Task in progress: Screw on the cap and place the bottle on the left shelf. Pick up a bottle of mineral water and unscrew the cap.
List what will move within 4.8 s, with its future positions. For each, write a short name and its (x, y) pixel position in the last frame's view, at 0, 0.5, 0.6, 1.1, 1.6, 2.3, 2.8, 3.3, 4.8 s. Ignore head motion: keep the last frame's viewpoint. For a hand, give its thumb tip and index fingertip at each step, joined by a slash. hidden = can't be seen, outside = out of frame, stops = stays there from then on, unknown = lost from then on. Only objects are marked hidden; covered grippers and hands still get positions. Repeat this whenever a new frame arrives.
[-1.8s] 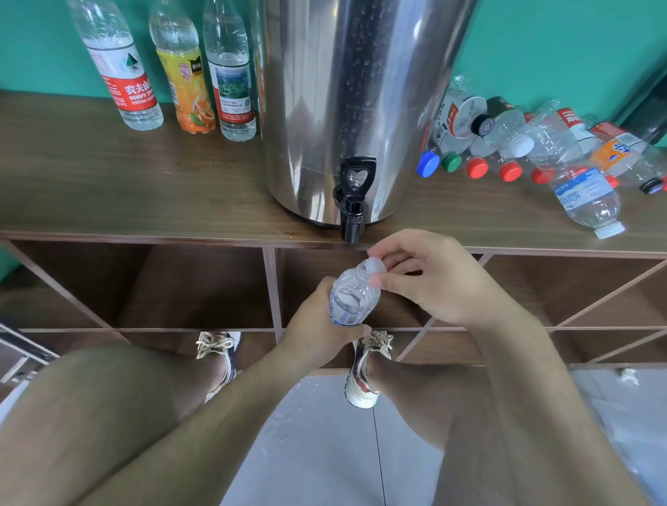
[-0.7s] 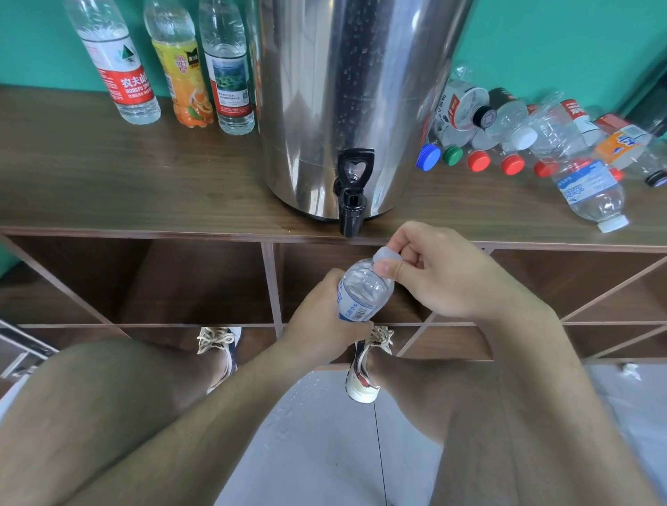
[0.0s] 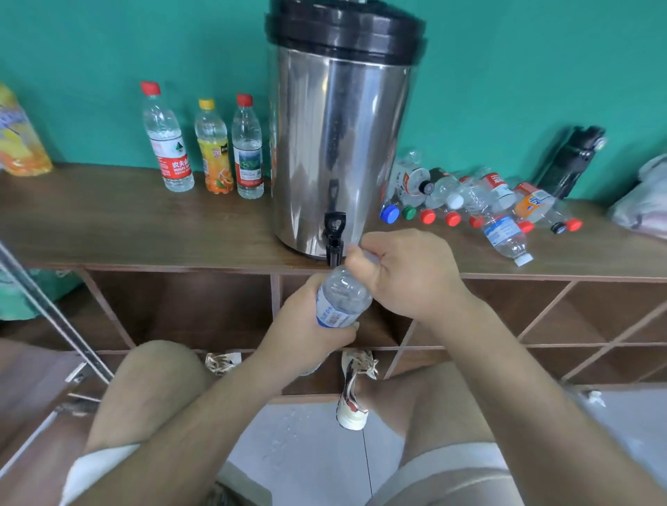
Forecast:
clear water bottle with blue label: (338, 306) (216, 210) (193, 198) (152, 157) (150, 149) (155, 154) stops
white bottle cap: (368, 258) (216, 129) (192, 120) (138, 102) stops
clear water bottle with blue label: (504, 235) (504, 235) (504, 235) (504, 235) (504, 235) (504, 235) (504, 235) (505, 234) (282, 275)
white bottle cap: (523, 259) (523, 259) (523, 259) (523, 259) (523, 259) (523, 259) (523, 259) (519, 256) (386, 190)
left hand: (360, 327)/(344, 287) (250, 207)/(217, 174) (221, 193)/(181, 157) (171, 173)/(140, 141) (165, 163)/(125, 138) (374, 178)/(372, 146) (512, 241)/(526, 215) (485, 225)/(522, 210) (329, 297)/(329, 226)
right hand: (354, 246)/(393, 268) (179, 137)/(227, 146) (162, 126)/(202, 134) (130, 126)/(134, 101) (139, 117)/(139, 84) (394, 165)/(396, 159) (536, 253)/(545, 242) (513, 255)/(521, 250) (387, 201)/(380, 197)

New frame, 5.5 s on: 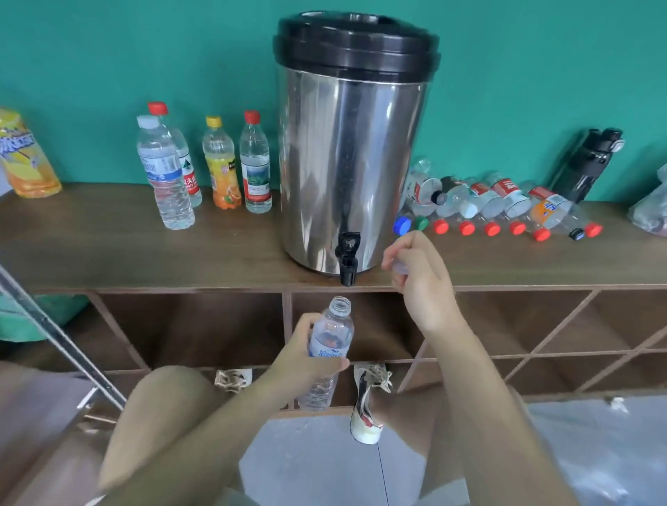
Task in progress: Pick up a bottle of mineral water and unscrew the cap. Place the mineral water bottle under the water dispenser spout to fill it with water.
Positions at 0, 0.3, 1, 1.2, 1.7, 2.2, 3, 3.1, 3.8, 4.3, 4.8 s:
clear water bottle with blue label: (327, 352) (326, 330) (338, 324) stops
white bottle cap: (400, 267) hidden hidden hidden (380, 245) (398, 242) hidden hidden hidden (399, 269) (386, 274)
black dispenser tap lever: (349, 243) (349, 243) (349, 243) (349, 243) (348, 242) (349, 242) (353, 252) (353, 256) (356, 272) stops
left hand: (348, 366)/(332, 326) (346, 341)/(326, 311) (357, 337)/(335, 304) stops
right hand: (398, 255)/(391, 263) (382, 228)/(364, 231) (367, 224)/(357, 223) (374, 225)/(360, 219) (358, 236)/(356, 227) (386, 235)/(368, 228) (349, 251)/(352, 253) (356, 257)/(356, 262) (410, 266)/(401, 245) (391, 272)/(400, 258) (393, 250)/(395, 250)

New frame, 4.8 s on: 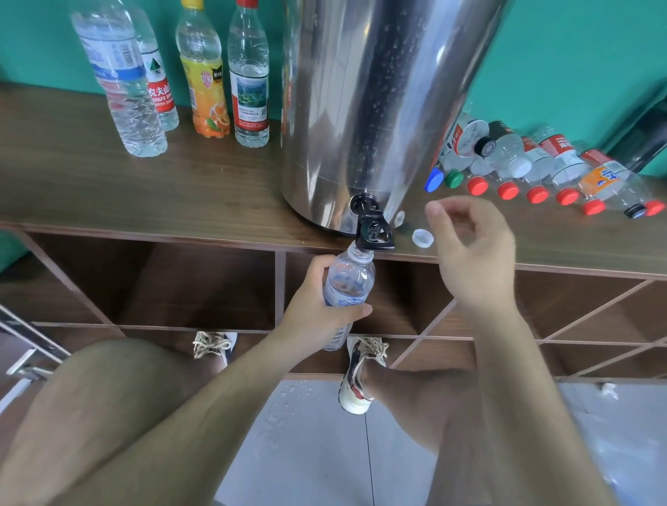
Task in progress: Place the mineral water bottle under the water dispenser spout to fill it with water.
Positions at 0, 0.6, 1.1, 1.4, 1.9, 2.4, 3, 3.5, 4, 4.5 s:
black dispenser tap lever: (375, 233) (388, 226) stops
right hand: (434, 207)/(435, 207) (378, 243)/(386, 239) (385, 256)/(388, 224) (386, 260)/(384, 227) (400, 256)/(389, 226) (391, 255)/(385, 228) (401, 263)/(385, 223) stops

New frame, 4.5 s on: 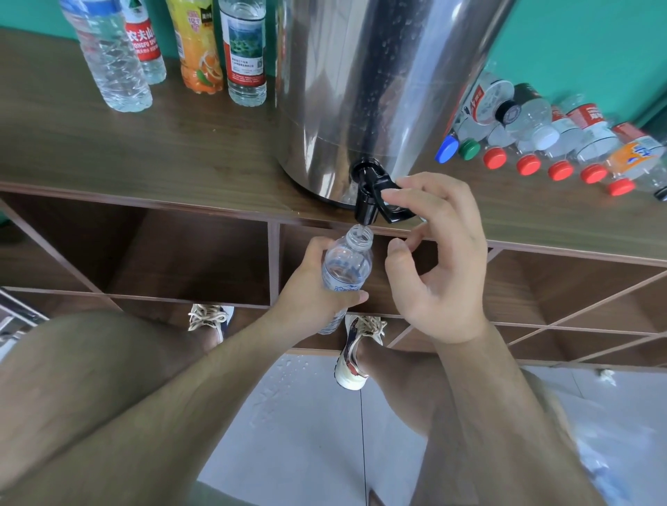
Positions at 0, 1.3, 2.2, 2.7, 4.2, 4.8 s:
right hand: (400, 241)/(386, 194) (406, 243)/(392, 197) (394, 220)/(395, 197) (408, 222)/(398, 197) (400, 219)/(396, 198) (403, 222)/(390, 200)

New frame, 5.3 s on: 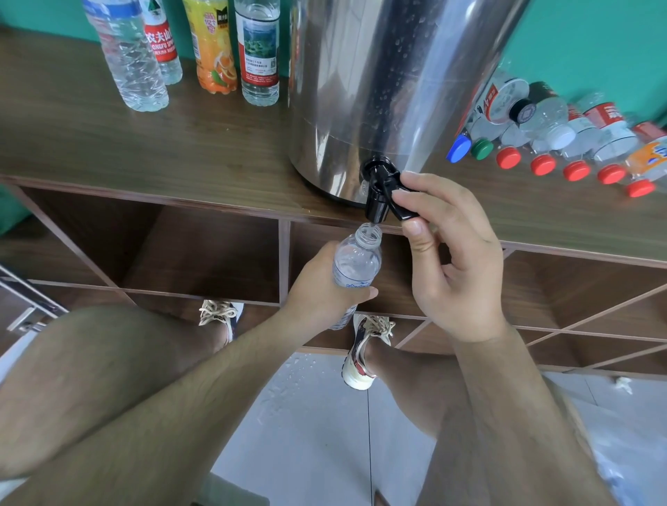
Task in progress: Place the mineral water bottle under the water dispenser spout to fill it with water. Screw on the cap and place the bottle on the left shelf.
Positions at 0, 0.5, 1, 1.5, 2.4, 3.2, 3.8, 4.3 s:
white bottle cap: hidden hidden hidden hidden hidden hidden (441, 211) (431, 222)
black dispenser tap lever: (400, 200) (400, 200) (400, 200) (400, 200) (399, 199) (398, 151) stops
right hand: (415, 219)/(401, 198) (414, 220)/(401, 198) (415, 217)/(403, 197) (416, 216)/(403, 196) (418, 211)/(399, 196) (415, 151)/(406, 133) (436, 210)/(467, 187) (426, 229)/(436, 204)

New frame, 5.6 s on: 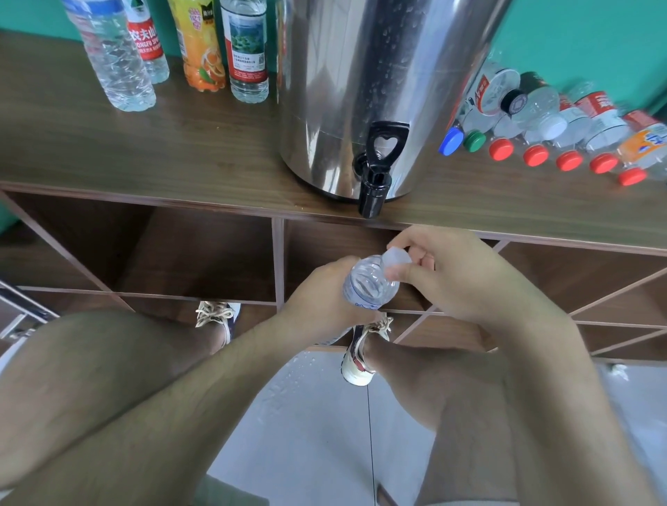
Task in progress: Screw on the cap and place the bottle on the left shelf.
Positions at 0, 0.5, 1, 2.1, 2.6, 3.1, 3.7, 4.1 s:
clear water bottle with blue label: (366, 288) (365, 291) (374, 313) (153, 49) (166, 12) (167, 28) stops
white bottle cap: (396, 260) (392, 256) (432, 268) outside outside outside outside hidden
left hand: (379, 308)/(373, 273) (388, 317)/(376, 270) (410, 353)/(403, 292) (174, 65)/outside (177, 54)/(143, 3) (145, 10)/outside (571, 146)/(619, 77) (544, 129)/(560, 80)
right hand: (385, 269)/(391, 262) (390, 262)/(388, 254) (408, 252)/(437, 259) outside outside outside (624, 124)/(615, 110) (569, 121)/(589, 111)

